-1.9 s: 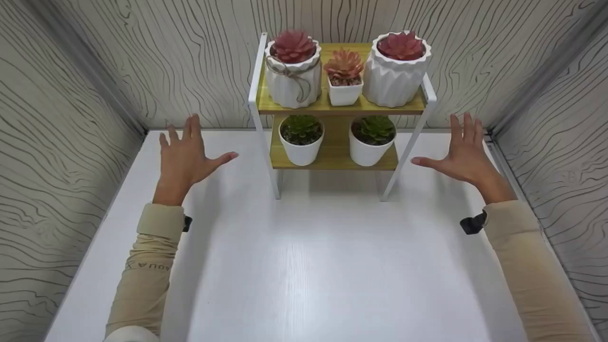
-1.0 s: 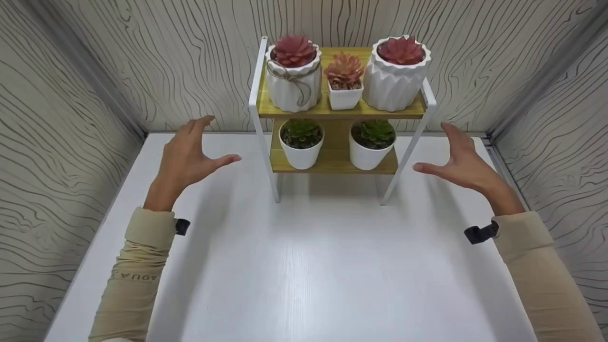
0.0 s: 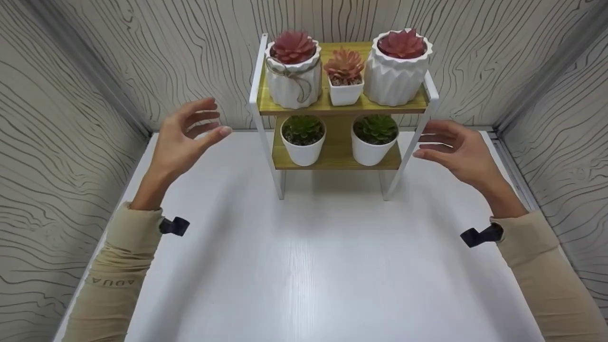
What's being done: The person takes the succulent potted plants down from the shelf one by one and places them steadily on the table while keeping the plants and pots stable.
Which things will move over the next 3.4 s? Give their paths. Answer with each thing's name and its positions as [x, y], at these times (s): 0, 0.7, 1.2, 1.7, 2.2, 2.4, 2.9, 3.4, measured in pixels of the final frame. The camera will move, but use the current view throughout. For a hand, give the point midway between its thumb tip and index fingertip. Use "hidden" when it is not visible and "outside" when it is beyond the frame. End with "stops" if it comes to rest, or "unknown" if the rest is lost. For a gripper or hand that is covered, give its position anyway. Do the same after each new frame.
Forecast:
left hand: [230, 125] [239, 113] [251, 106] [262, 93] [286, 85] [292, 78] [302, 77] [311, 81]

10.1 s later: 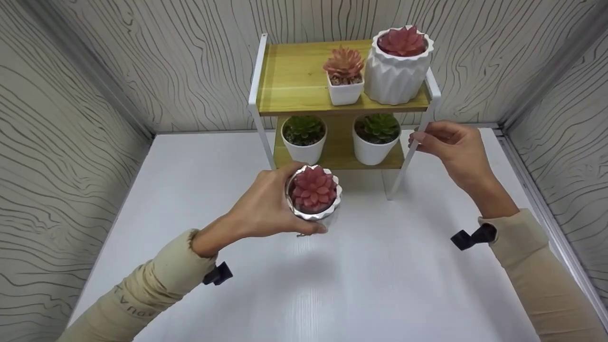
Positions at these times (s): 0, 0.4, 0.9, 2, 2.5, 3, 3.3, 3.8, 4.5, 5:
red succulent in round white pot with twine bow: [313, 198] [307, 198] [299, 198] [282, 196] [276, 196] [268, 196] [263, 195] [256, 191] [246, 179] [244, 170]
left hand: [328, 209] [324, 211] [315, 208] [298, 207] [289, 207] [283, 207] [278, 206] [270, 199] [258, 186] [254, 176]

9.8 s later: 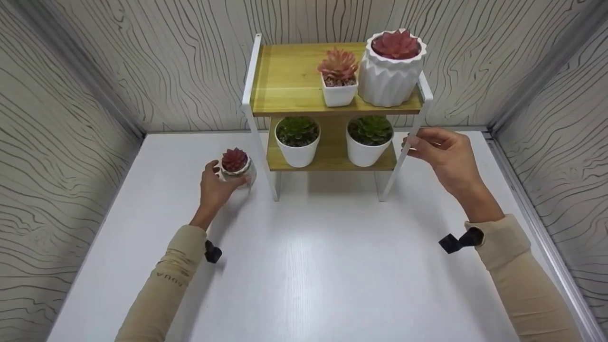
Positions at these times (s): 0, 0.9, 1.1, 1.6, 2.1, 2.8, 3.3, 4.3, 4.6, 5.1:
left hand: [239, 177] [240, 178] [241, 178] [248, 176] [257, 179] [264, 172] [272, 164] [289, 131] [297, 120] [307, 107]

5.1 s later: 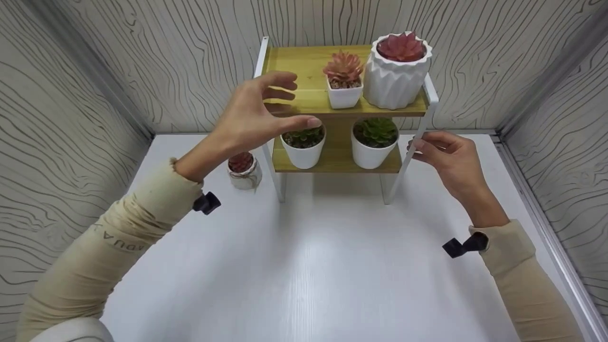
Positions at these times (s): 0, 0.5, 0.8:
left hand: [312, 109] [320, 94] [325, 87]

